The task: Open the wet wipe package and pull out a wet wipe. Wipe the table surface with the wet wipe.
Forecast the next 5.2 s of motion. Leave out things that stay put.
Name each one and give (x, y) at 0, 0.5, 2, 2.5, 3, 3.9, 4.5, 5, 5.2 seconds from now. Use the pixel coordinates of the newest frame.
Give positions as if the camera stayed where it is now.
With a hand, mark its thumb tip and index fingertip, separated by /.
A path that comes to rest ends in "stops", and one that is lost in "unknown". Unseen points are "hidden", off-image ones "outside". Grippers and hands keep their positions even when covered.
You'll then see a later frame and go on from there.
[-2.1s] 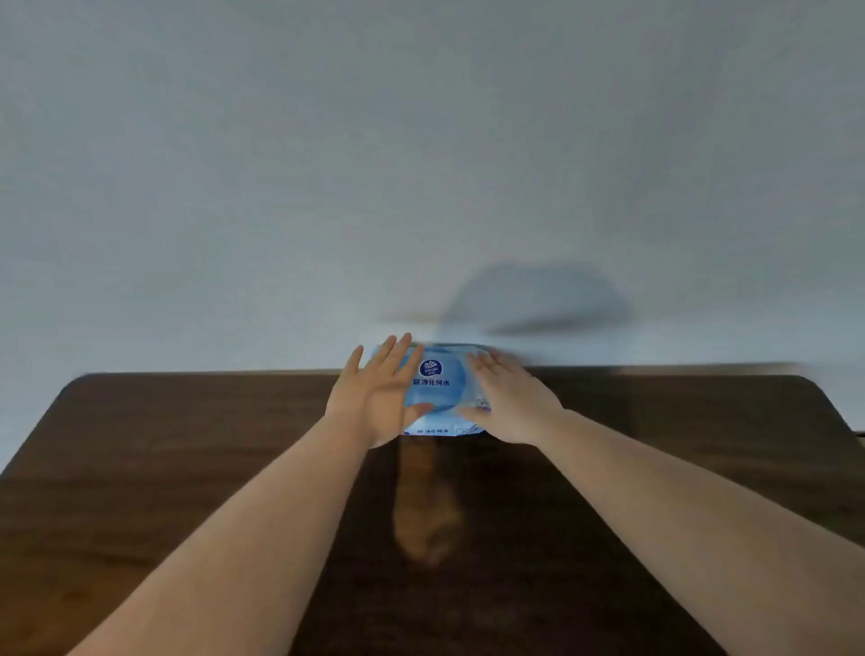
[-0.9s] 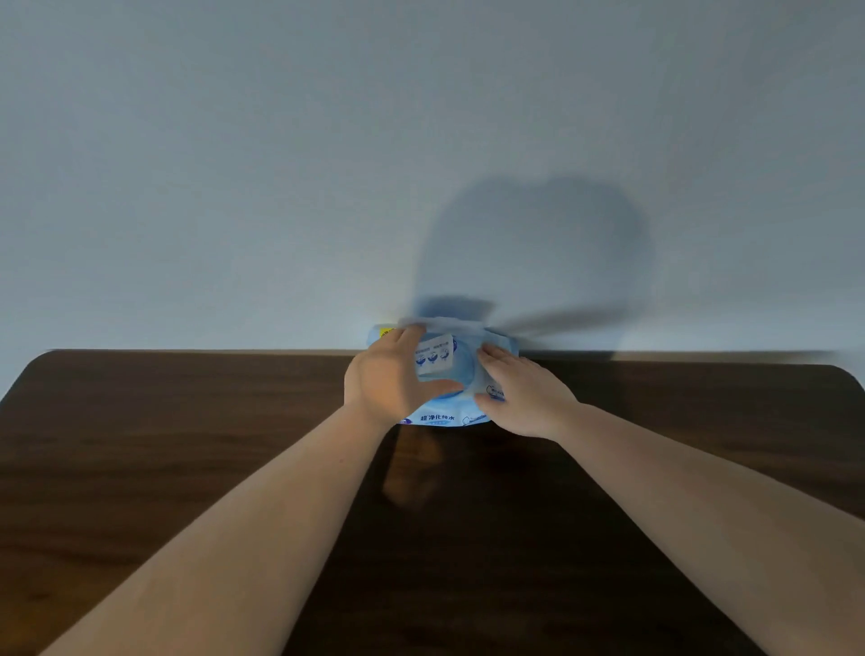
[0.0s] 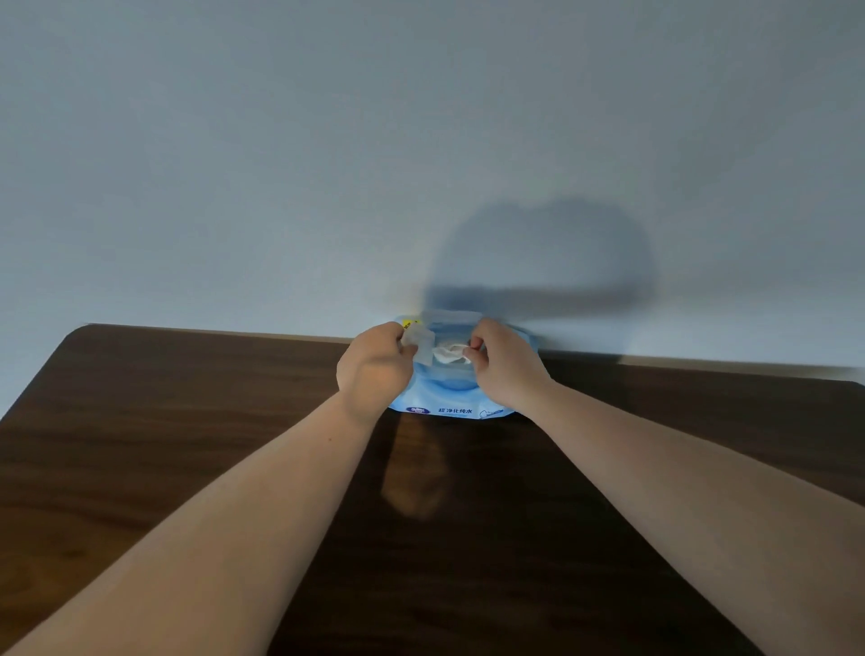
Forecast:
white wet wipe: (454, 353) (479, 349) (331, 386) (271, 507) (215, 495) (114, 460) (336, 467) (630, 480) (754, 506)
left hand: (406, 337)/(398, 356) (469, 320)/(445, 325) (286, 379)/(275, 346) (278, 486)/(281, 470) (181, 469)/(129, 433) (140, 567)/(78, 516) (196, 553)/(165, 494) (496, 518)/(470, 448) (589, 532)/(561, 455)
right hand: (469, 346)/(476, 351) (486, 343)/(488, 336) (339, 388)/(350, 393) (269, 450)/(272, 448) (204, 532)/(195, 504) (75, 505)/(91, 450) (306, 499)/(324, 443) (598, 494)/(618, 452) (712, 512)/(739, 477)

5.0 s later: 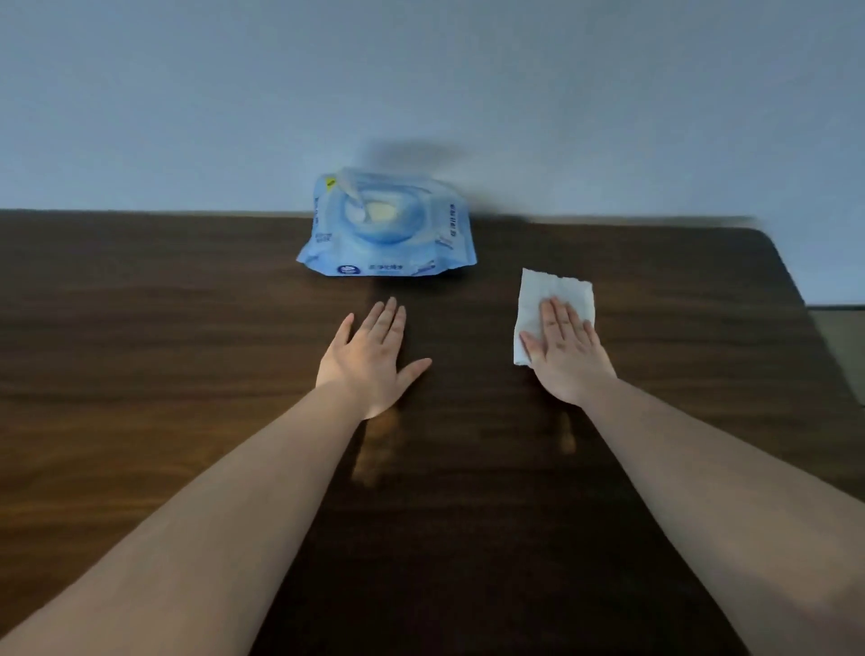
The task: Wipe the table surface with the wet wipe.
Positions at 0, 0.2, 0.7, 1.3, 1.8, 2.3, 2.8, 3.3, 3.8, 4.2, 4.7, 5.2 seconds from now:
white wet wipe: (554, 318) (658, 328) (733, 335) (547, 317) (273, 335) (71, 338) (98, 344) (367, 322) (640, 331) (771, 353) (757, 396) (577, 426)
left hand: (430, 354)/(404, 300) (515, 357)/(491, 299) (569, 366)/(541, 306) (431, 358)/(396, 306) (139, 435)/(69, 394) (100, 442)/(27, 401) (108, 444)/(55, 398) (228, 429)/(204, 371) (476, 387)/(451, 329) (566, 382)/(538, 324) (562, 383)/(533, 327) (389, 469)/(362, 402)
right hand: (525, 332)/(545, 298) (623, 337)/(649, 309) (695, 338)/(725, 317) (519, 332)/(532, 294) (245, 363)/(255, 315) (40, 371)/(48, 322) (69, 377)/(80, 328) (342, 344)/(355, 298) (612, 340)/(632, 311) (740, 356)/(765, 334) (723, 402)/(753, 376) (546, 443)/(569, 398)

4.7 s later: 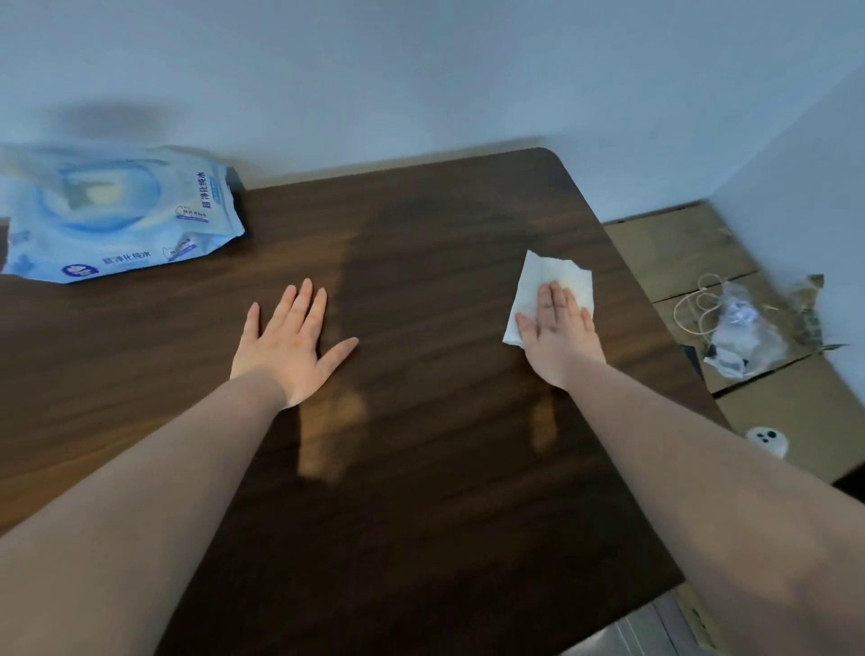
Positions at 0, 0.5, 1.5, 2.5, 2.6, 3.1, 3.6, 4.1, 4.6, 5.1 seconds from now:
white wet wipe: (550, 300) (376, 373) outside (190, 413) (277, 388) (561, 345) (503, 357) (168, 420) outside outside
left hand: (355, 334)/(324, 285) (142, 478)/(109, 413) outside (11, 599)/outside (115, 541)/(77, 464) (350, 452)/(316, 379) (337, 454)/(299, 382) outside outside outside
right hand: (521, 313)/(547, 283) (345, 399)/(369, 347) outside (154, 452)/(176, 383) (240, 420)/(264, 359) (529, 354)/(557, 324) (471, 371)/(499, 334) (124, 458)/(154, 390) outside outside

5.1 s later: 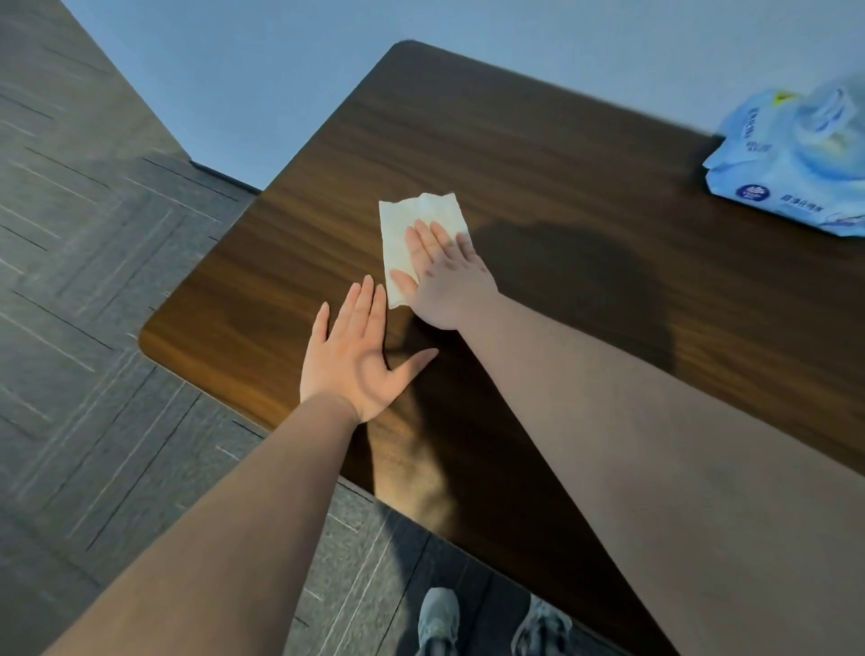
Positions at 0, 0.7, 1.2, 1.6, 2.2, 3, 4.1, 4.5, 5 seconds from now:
white wet wipe: (424, 248) (706, 390) outside outside outside (409, 298) (841, 493) outside outside
left hand: (433, 341)/(382, 280) (577, 410)/(561, 333) (816, 525)/(801, 426) (863, 549)/(839, 444) (686, 458)/(661, 367) (413, 416)/(338, 329) (639, 498)/(604, 403) outside/(856, 509) outside/(855, 507)
right hand: (395, 269)/(409, 224) (664, 398)/(702, 353) outside outside outside (377, 324)/(393, 274) (787, 498)/(823, 450) outside outside

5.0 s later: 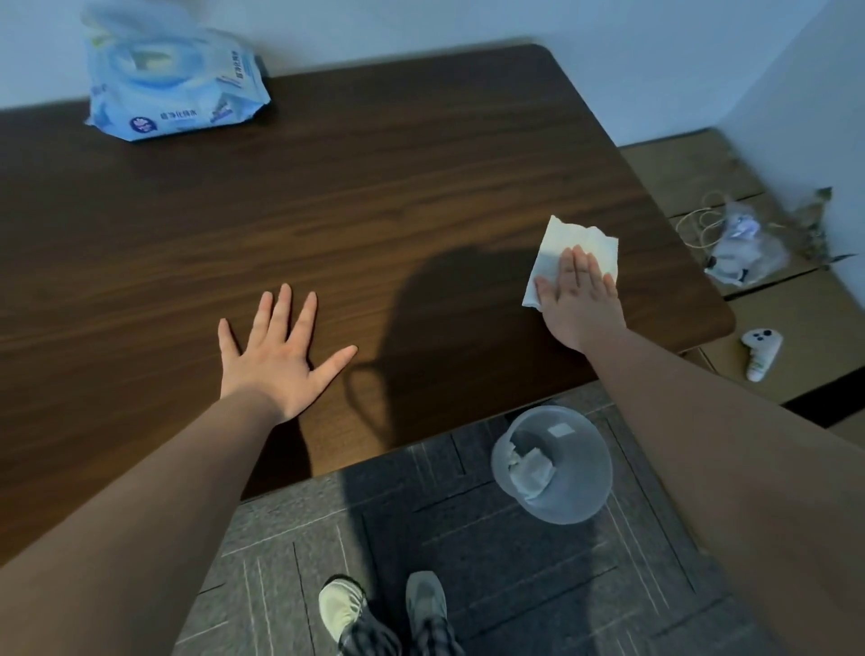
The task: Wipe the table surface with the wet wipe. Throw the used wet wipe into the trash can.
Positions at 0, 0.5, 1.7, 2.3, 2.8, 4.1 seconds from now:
white wet wipe: (573, 265) (385, 312) outside (106, 431) (459, 332) (649, 451)
left hand: (350, 343)/(312, 290) (204, 393)/(169, 333) outside outside (359, 377)/(340, 299) (692, 360)/(685, 302)
right hand: (539, 277)/(567, 248) (348, 334)/(377, 288) outside (72, 478)/(92, 400) (426, 354)/(450, 303) (661, 453)/(661, 443)

